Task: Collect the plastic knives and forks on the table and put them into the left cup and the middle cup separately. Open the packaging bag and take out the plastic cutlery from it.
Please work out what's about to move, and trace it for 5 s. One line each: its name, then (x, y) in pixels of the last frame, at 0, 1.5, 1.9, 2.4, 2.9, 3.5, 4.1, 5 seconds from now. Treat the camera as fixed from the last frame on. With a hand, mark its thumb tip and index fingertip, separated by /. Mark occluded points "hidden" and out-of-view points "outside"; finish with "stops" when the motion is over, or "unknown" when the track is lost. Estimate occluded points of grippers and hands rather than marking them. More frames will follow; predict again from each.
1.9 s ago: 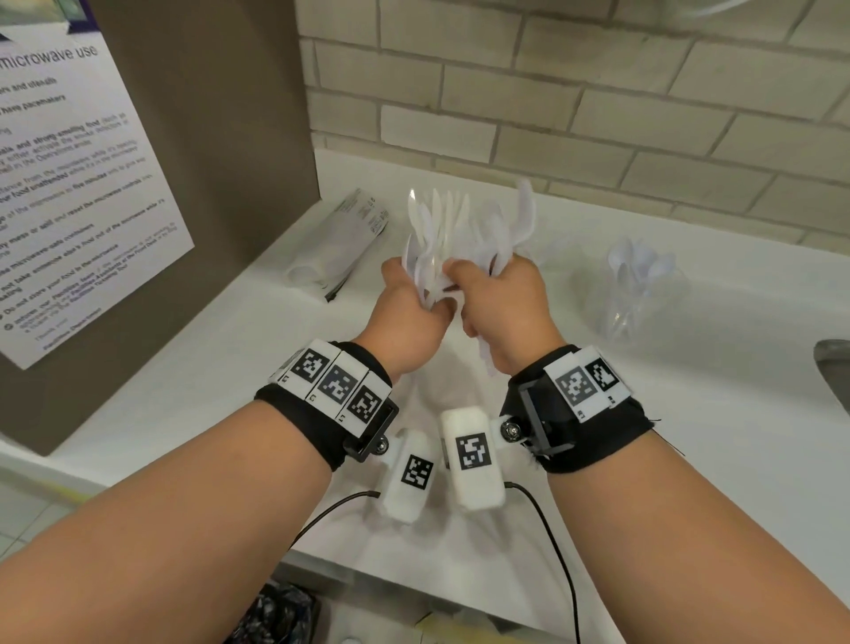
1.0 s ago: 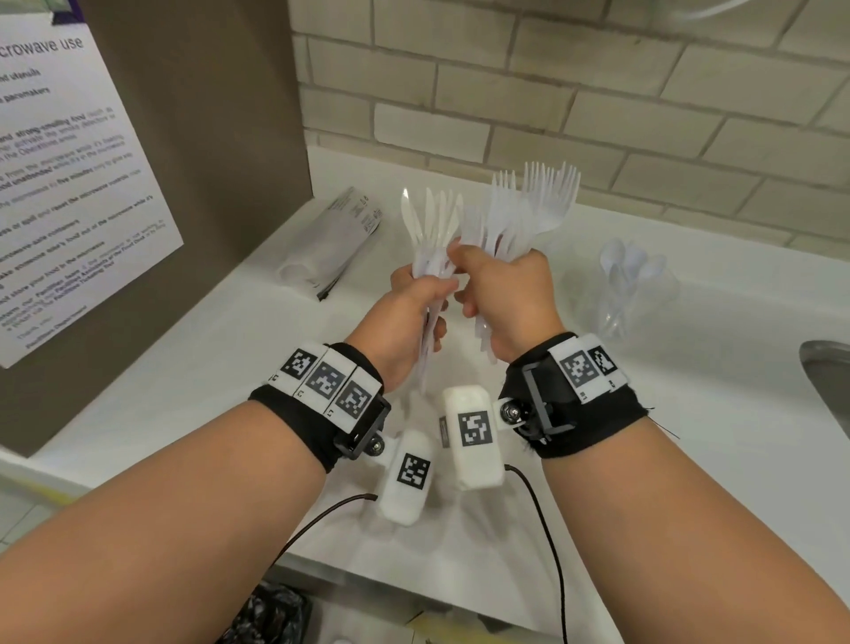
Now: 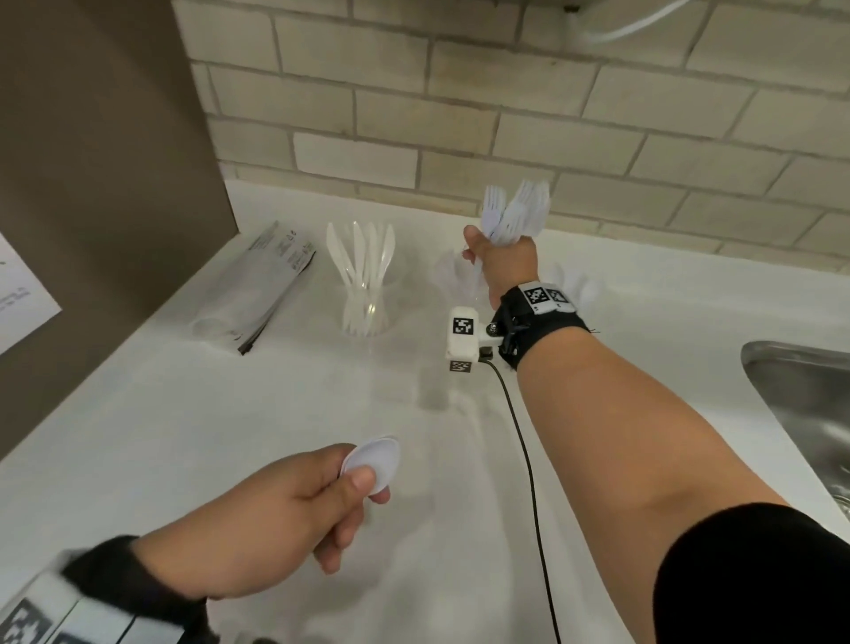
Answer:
bunch of white plastic forks: (511, 223) (464, 287) stops
clear bag with black zipper: (252, 288) (252, 288) (252, 288) hidden hidden (273, 451) (339, 488) (342, 478)
bundle of mixed plastic cutlery: hidden hidden hidden hidden hidden (290, 459) (329, 528) (318, 601)

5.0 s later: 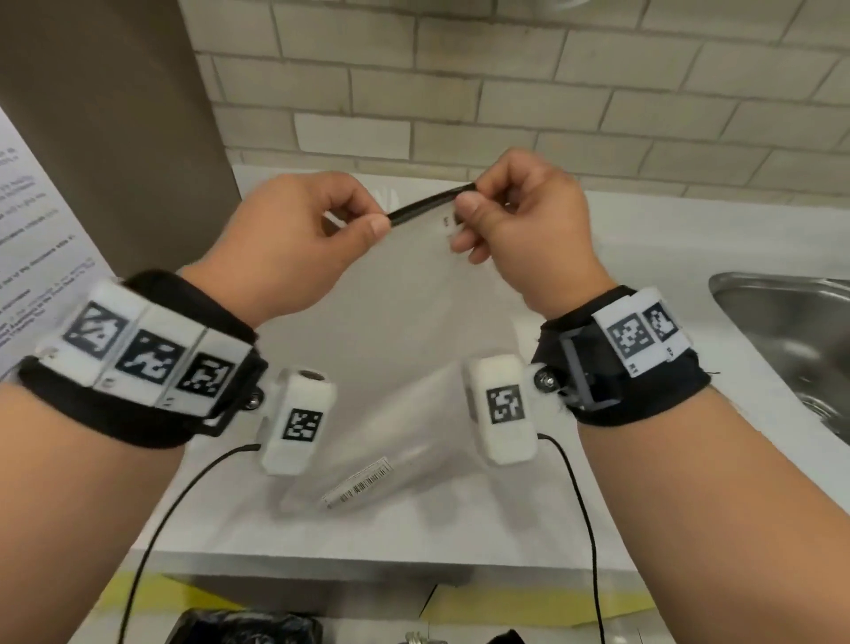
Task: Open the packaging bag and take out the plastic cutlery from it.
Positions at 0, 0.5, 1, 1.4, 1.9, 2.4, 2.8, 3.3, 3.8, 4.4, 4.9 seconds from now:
clear bag with black zipper: (398, 359) (413, 329) (408, 348) (414, 347) (422, 338) (419, 319) (406, 325) (394, 315) (390, 321) (387, 326) (389, 345)
bundle of mixed plastic cutlery: (392, 445) (412, 445) (410, 454) (404, 451) (407, 444) (411, 435) (409, 415) (390, 381) (377, 391) (359, 394) (383, 403)
left hand: (385, 215)/(377, 227) (314, 218)/(326, 211) (422, 242)/(406, 243) (423, 228)/(423, 234) (413, 231)/(428, 223) (360, 203)/(382, 210) (377, 243)/(367, 213) (329, 243)/(354, 230) (325, 285)/(351, 275) (340, 283)/(353, 255) (384, 366)/(362, 279)
right hand: (461, 199)/(478, 202) (549, 157)/(553, 154) (446, 170)/(537, 102) (475, 180)/(531, 92) (455, 175)/(507, 81) (469, 228)/(486, 160) (450, 258)/(447, 281) (449, 267)/(460, 263) (420, 293)/(414, 282) (440, 321)/(437, 279) (436, 342)/(400, 288)

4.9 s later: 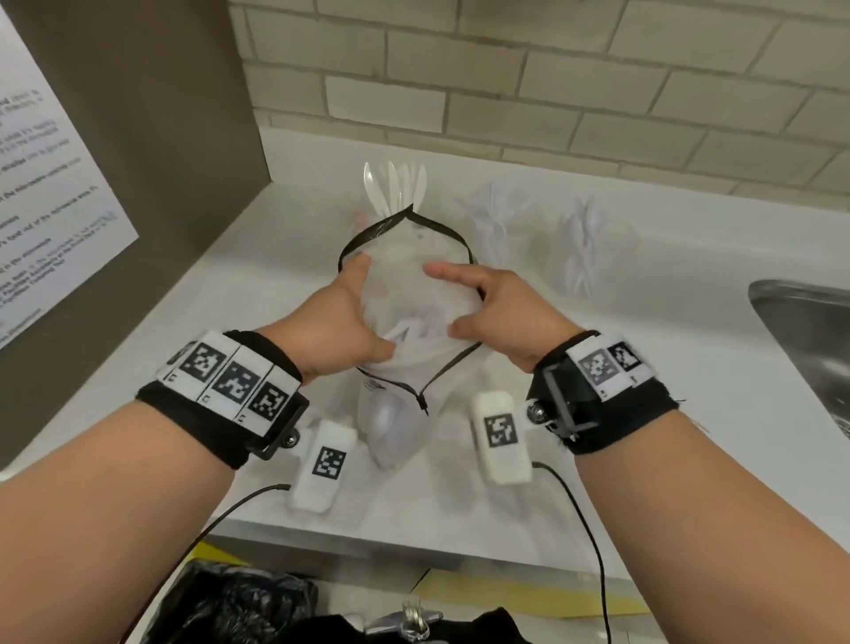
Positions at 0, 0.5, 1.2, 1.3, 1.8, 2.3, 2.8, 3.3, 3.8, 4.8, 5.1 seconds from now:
clear bag with black zipper: (405, 325) (404, 338) (417, 352) (423, 361) (428, 363) (409, 374) (404, 369) (403, 357) (389, 343) (392, 354) (398, 355)
bundle of mixed plastic cutlery: (394, 385) (404, 379) (418, 355) (424, 357) (417, 359) (403, 355) (400, 353) (401, 347) (386, 328) (385, 309) (391, 304)
left hand: (399, 347)/(383, 255) (385, 338)/(363, 263) (397, 379)/(415, 290) (399, 380)/(435, 314) (370, 356)/(387, 301) (374, 375)/(397, 315) (378, 374)/(391, 308) (382, 356)/(392, 294) (338, 330)/(362, 257) (307, 288)/(325, 261) (351, 294)/(369, 271)
right hand: (454, 327)/(421, 267) (446, 350)/(414, 290) (455, 383)/(425, 292) (466, 386)/(418, 301) (461, 405)/(461, 341) (397, 369)/(432, 358) (406, 375)/(423, 332) (402, 369)/(420, 340) (395, 347)/(416, 340) (400, 340)/(404, 337) (397, 342)/(398, 330)

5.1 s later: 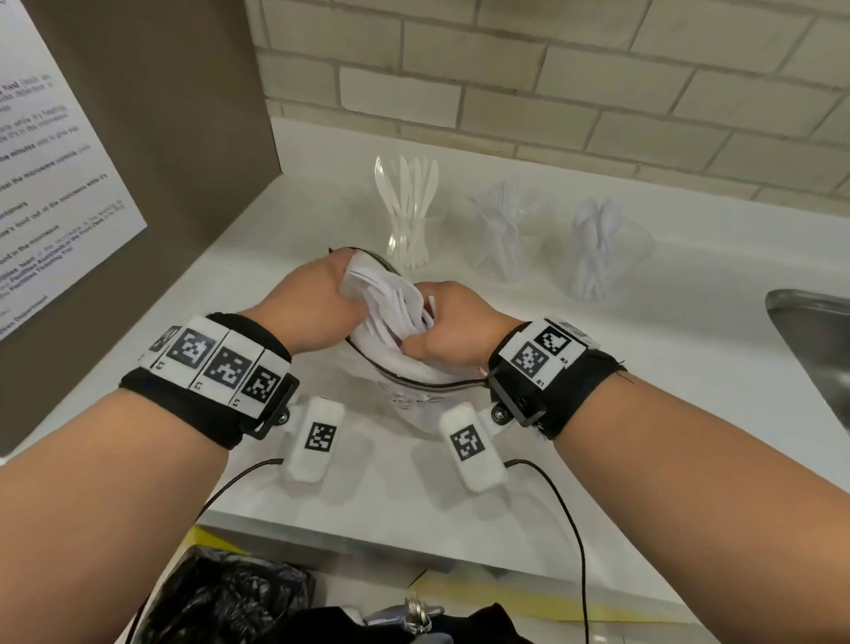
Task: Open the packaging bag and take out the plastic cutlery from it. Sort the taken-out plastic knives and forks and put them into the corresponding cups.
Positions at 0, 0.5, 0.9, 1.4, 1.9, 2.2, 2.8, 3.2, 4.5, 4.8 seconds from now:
clear bag with black zipper: (405, 359) (402, 340) (376, 346) stops
bundle of mixed plastic cutlery: (398, 303) (429, 266) (465, 221) (436, 172) (431, 207) (385, 274) (329, 245) (316, 229) (364, 220) (372, 237)
few white plastic knives: hidden hidden hidden hidden hidden hidden hidden hidden (385, 171) (429, 117)
left hand: (359, 291)/(378, 269) (362, 322)/(348, 271) (365, 265)/(367, 234) (377, 233)/(435, 231) (366, 200)/(432, 237) (423, 246)/(429, 237) (346, 204)/(363, 223) (343, 200)/(343, 209) (399, 239)/(379, 227) (397, 251)/(377, 243)
right hand: (404, 342)/(405, 329) (408, 292)/(406, 294) (434, 223)/(435, 214) (390, 176)/(407, 138) (389, 222)/(396, 199) (351, 298)/(328, 263) (327, 329)/(335, 270) (326, 312)/(318, 276) (364, 169)/(371, 169) (435, 69)/(422, 80)

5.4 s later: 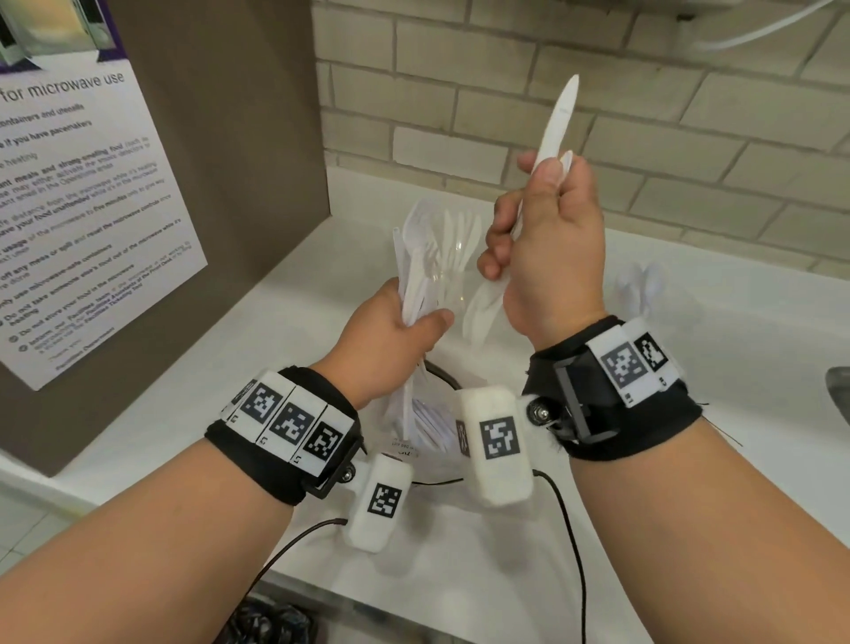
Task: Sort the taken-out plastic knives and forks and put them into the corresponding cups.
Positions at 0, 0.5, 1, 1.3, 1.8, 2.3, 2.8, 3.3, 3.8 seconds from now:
bundle of mixed plastic cutlery: (414, 305) (430, 313) (415, 329) (393, 308) (413, 313) (401, 315) (402, 320) (408, 329) (393, 318)
few white plastic knives: (525, 212) (522, 250) (623, 229) (645, 219) (508, 282) (489, 313) (474, 304) (481, 340) (513, 285)
left hand: (447, 304)/(437, 309) (470, 329)/(467, 305) (450, 351)/(441, 338) (430, 321)/(423, 313) (447, 327)/(453, 322) (426, 334)/(429, 338) (427, 337)/(429, 342) (438, 350)/(437, 352) (435, 322)/(426, 328)
right hand: (547, 163)/(518, 167) (541, 210)/(525, 206) (671, 181)/(649, 171) (687, 187)/(665, 175) (536, 236)/(523, 233) (532, 202)/(516, 212) (500, 296)/(488, 273) (526, 329)/(510, 326) (518, 310)/(524, 314)

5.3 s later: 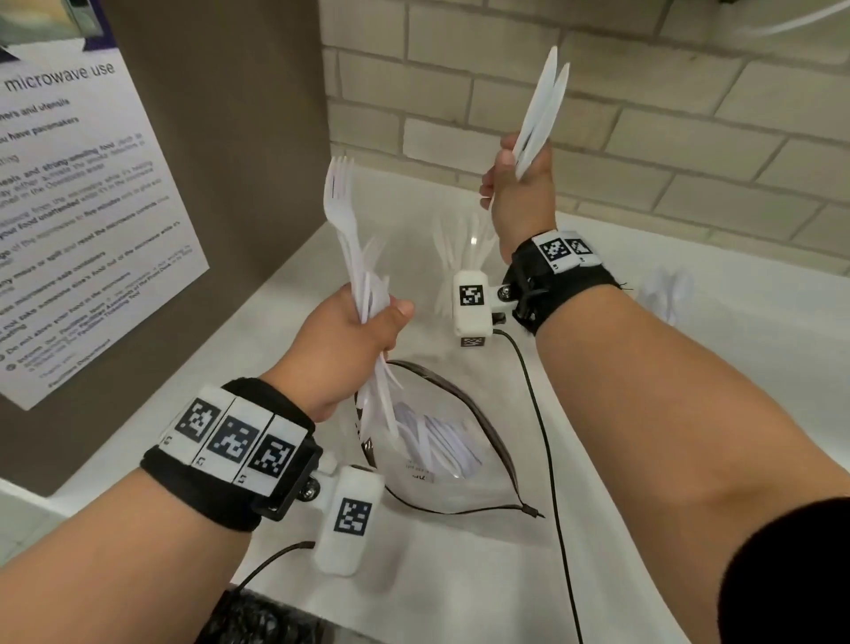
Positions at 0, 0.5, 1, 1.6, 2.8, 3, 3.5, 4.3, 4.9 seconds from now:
bundle of mixed plastic cutlery: (368, 305) (347, 309) (370, 297) (394, 320) (418, 336) (418, 335) (421, 332) (430, 347) (385, 323)
few white plastic knives: (535, 126) (456, 255) stops
few white plastic forks: hidden hidden (404, 329) (425, 353) (478, 253) (506, 216) (549, 180) (551, 237) (472, 316)
left hand: (407, 296)/(394, 319) (378, 285)/(373, 302) (388, 247)/(385, 274) (424, 264)/(414, 303) (471, 336)/(471, 345) (473, 334)/(467, 349) (473, 331)/(466, 352) (463, 315)/(473, 346) (374, 255)/(393, 294)
right hand: (508, 156)/(502, 146) (466, 210)/(474, 193) (411, 338)/(421, 316) (429, 362)/(420, 356) (430, 259)/(440, 264) (463, 206)/(472, 220) (489, 185)/(502, 171) (475, 250)/(482, 256) (411, 358)/(418, 350)

